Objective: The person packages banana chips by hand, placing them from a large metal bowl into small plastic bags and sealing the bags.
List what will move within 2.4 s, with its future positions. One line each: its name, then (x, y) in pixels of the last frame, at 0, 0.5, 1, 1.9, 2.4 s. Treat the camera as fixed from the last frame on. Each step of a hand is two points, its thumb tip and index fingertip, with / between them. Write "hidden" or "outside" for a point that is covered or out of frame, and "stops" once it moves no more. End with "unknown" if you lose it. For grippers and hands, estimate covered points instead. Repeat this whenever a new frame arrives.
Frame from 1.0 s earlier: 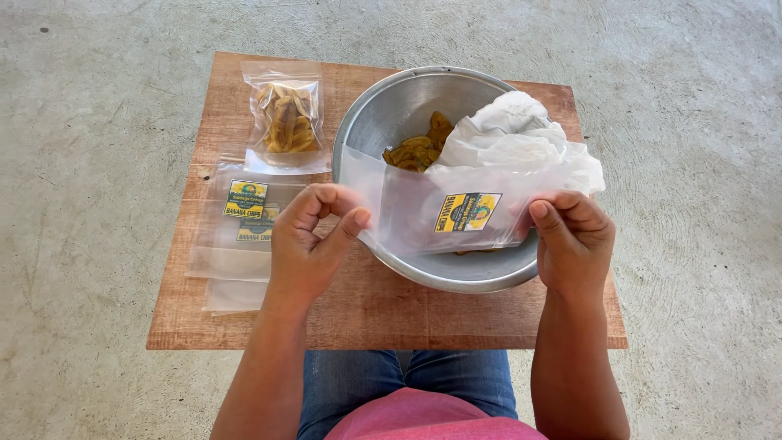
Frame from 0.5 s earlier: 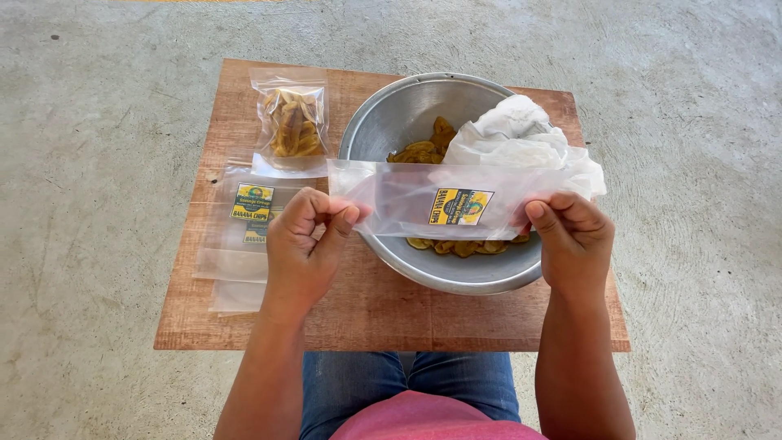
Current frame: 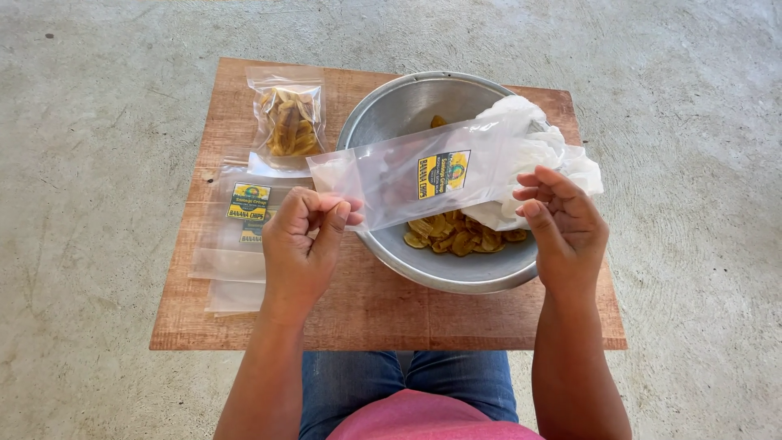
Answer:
empty clear plastic bag with yellow label: (413, 175) (409, 177) (416, 186) (417, 195) (414, 205)
left hand: (344, 203)/(339, 211) (340, 207)/(335, 215) (345, 213)/(342, 185) (357, 234)/(345, 183) (342, 222)/(344, 220)
right hand: (528, 201)/(541, 169) (507, 199)/(517, 168) (519, 202)/(511, 191) (530, 212)/(509, 200) (495, 215)/(500, 207)

